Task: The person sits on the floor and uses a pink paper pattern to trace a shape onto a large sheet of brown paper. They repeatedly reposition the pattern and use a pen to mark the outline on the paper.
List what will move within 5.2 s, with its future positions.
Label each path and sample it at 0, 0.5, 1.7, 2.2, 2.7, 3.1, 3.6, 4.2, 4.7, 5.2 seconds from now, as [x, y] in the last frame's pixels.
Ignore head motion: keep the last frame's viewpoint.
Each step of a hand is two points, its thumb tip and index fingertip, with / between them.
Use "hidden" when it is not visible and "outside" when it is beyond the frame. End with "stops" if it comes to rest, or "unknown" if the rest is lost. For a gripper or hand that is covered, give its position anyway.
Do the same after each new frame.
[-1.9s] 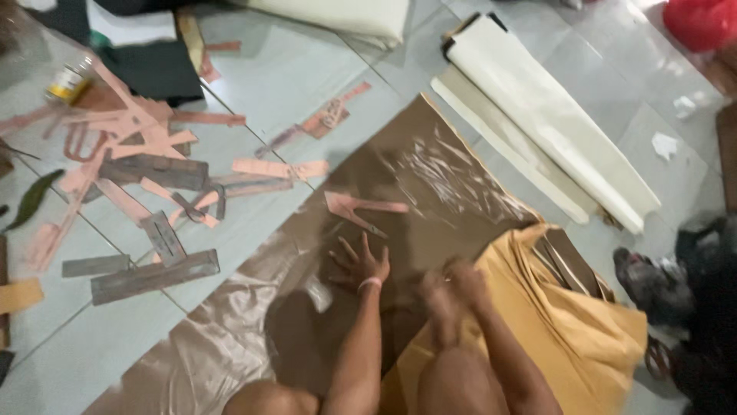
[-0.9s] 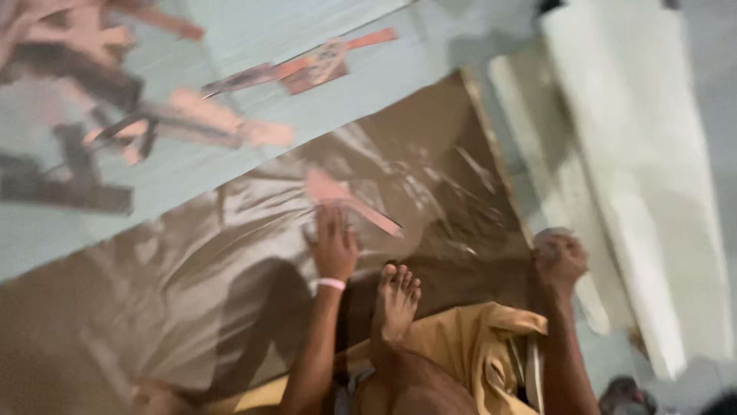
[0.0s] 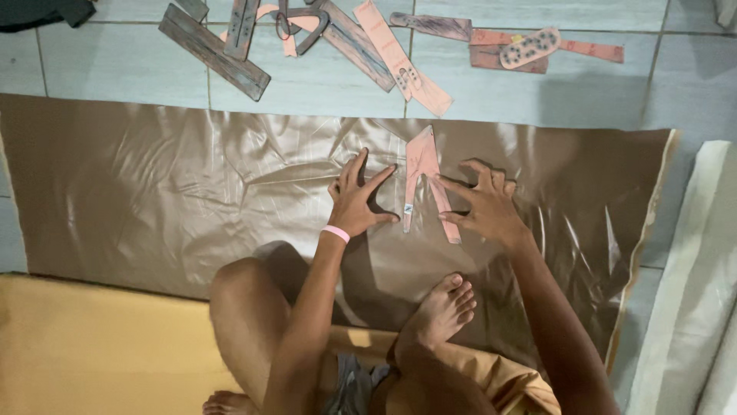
left hand: [397, 225]/[392, 169] [401, 236]/[401, 167] [403, 240]/[408, 176] [404, 241]/[408, 176] [403, 236]/[407, 176] [421, 218]/[430, 179] [420, 233]/[449, 194] [443, 203]/[441, 181] [431, 215]/[449, 210] [419, 217]/[442, 211]
right hand: [444, 223]/[440, 183] [442, 226]/[445, 188] [440, 226]/[446, 189] [440, 227]/[446, 189] [442, 226]/[447, 188] [468, 167]/[470, 148] [420, 221]/[409, 220] [445, 136]/[432, 132] [455, 148]/[446, 141] [481, 264]/[468, 254]

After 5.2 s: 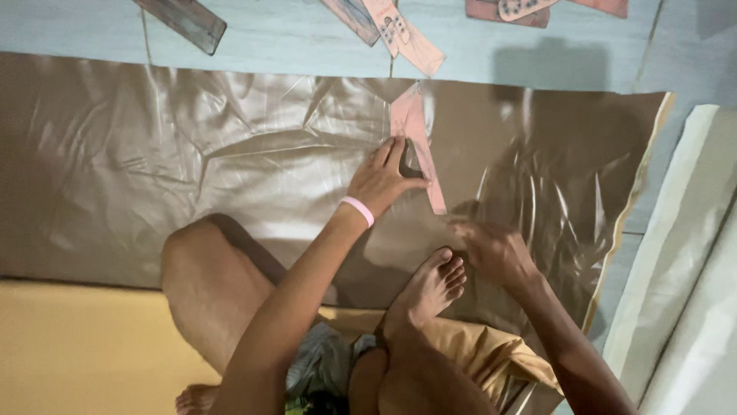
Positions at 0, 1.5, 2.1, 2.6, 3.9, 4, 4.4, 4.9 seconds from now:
pink V-shaped paper pattern: [410, 127] [408, 125] [407, 120] [408, 120] [455, 177] stops
thin pen: hidden [446, 218] [411, 189] [411, 185] hidden hidden hidden hidden
left hand: [402, 187]/[426, 181] [402, 181]/[424, 177] [381, 193]/[412, 130] [399, 163]/[429, 139] [447, 198]/[427, 132] stops
right hand: [467, 235]/[455, 226] [458, 235]/[446, 220] [430, 203]/[421, 191] [435, 201]/[423, 189] [462, 206]/[481, 158] stops

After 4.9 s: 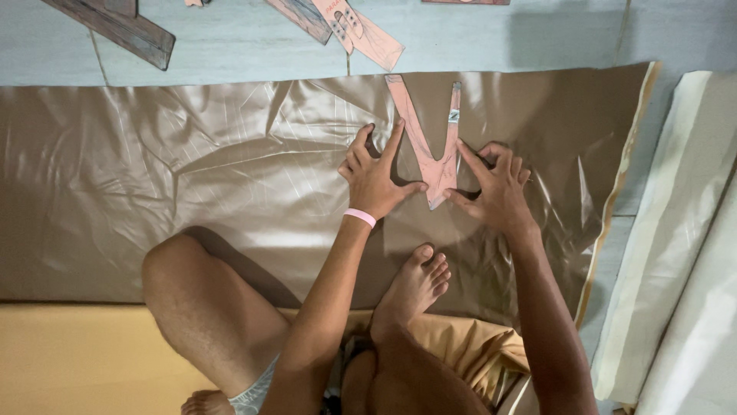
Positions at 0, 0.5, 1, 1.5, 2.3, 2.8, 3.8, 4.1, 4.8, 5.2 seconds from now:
pink V-shaped paper pattern: [435, 167] [430, 146] [438, 155] [430, 154] [446, 174] stops
thin pen: hidden hidden hidden hidden [418, 83] [474, 95] [458, 215] [446, 213] [464, 120] [513, 137]
left hand: [431, 193]/[401, 123] [445, 174]/[439, 150] [462, 201]/[464, 175] [450, 187]/[454, 158] [433, 182]/[427, 127] [434, 197]/[439, 121] [426, 158]/[454, 116] [429, 173]/[454, 116] [427, 199]/[451, 114] [424, 192]/[457, 145]
right hand: [446, 201]/[461, 148] [459, 191]/[476, 139] [442, 208]/[430, 204] [438, 151]/[423, 138] [443, 93]/[430, 89] [492, 109]/[479, 115] [478, 231]/[466, 221] [471, 224]/[458, 217] [485, 133]/[473, 124] [541, 149]/[529, 147]

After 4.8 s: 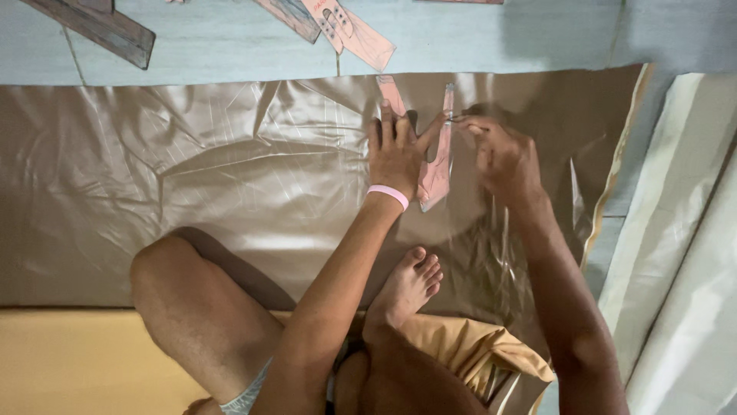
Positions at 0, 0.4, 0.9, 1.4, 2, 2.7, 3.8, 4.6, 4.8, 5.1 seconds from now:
pink V-shaped paper pattern: [435, 171] [436, 175] [483, 181] [454, 216] [485, 132] [478, 133] stops
thin pen: [456, 120] [505, 136] hidden hidden hidden hidden hidden hidden hidden hidden
left hand: [419, 198]/[443, 113] [416, 191]/[449, 144] [457, 149]/[455, 132] [440, 206]/[450, 173] [473, 160]/[464, 136] [453, 212]/[459, 141] [454, 213]/[456, 137] [449, 209]/[453, 138] [451, 187]/[470, 144] [453, 196]/[492, 151]
right hand: [477, 133]/[465, 124] [533, 149]/[522, 147] [526, 199]/[531, 188] [504, 198]/[512, 178] [524, 193]/[534, 175] [495, 197]/[504, 161] [493, 190]/[502, 152] [493, 191]/[500, 154] [493, 188]/[501, 152] [536, 161]/[546, 130]

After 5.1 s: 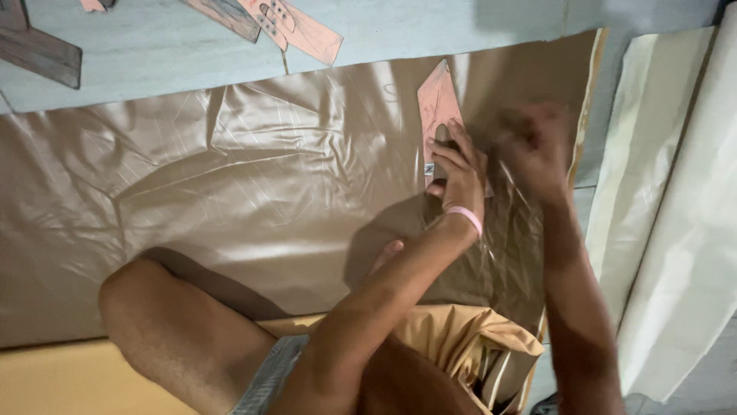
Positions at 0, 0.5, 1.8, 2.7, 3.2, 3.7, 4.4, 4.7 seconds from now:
thin pen: hidden hidden hidden [436, 197] [441, 146] [484, 199] [466, 186] [459, 180]
left hand: [424, 182]/[458, 132] [486, 181]/[477, 179] [448, 183]/[471, 170] [420, 186]/[451, 113] [422, 189]/[440, 101] [431, 171]/[465, 157] [432, 171]/[463, 154] [416, 189]/[450, 115]
right hand: [501, 137]/[508, 105] [438, 199]/[427, 193] [490, 157]/[482, 139] [460, 214]/[446, 207] [461, 155]/[446, 154] [491, 211]/[490, 201] [509, 204]/[506, 200] [483, 198]/[469, 190]

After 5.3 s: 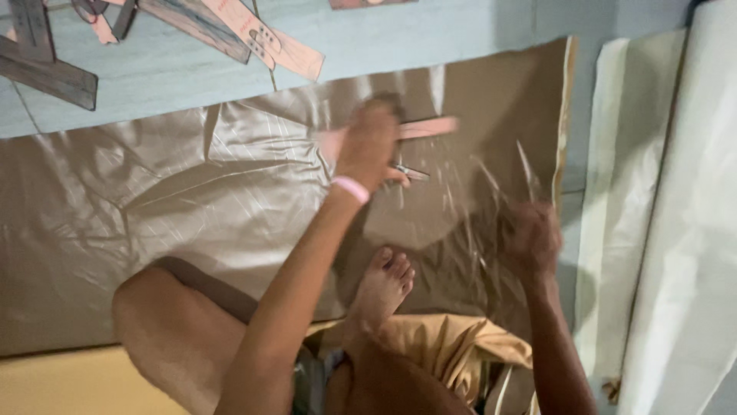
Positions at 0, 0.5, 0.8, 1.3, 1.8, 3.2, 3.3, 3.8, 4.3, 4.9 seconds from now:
pink V-shaped paper pattern: [386, 136] [488, 160] [521, 154] [521, 154] [521, 154] [488, 150] [488, 151] [488, 150] [476, 137] [475, 138]
left hand: [398, 180]/[396, 123] [455, 169]/[422, 143] [387, 190]/[373, 172] [449, 248]/[460, 214] [521, 236]/[522, 219] [467, 179]/[437, 114] [467, 178]/[437, 114] [473, 186]/[436, 112] [481, 171]/[480, 136] [484, 181]/[482, 145]
right hand: [520, 215]/[516, 209] [529, 271]/[536, 260] [517, 261]/[524, 246] [532, 236]/[539, 225] [517, 163]/[543, 101] [486, 183]/[496, 131] [486, 183]/[495, 131] [486, 182]/[496, 129] [554, 97]/[554, 80] [493, 185]/[475, 185]

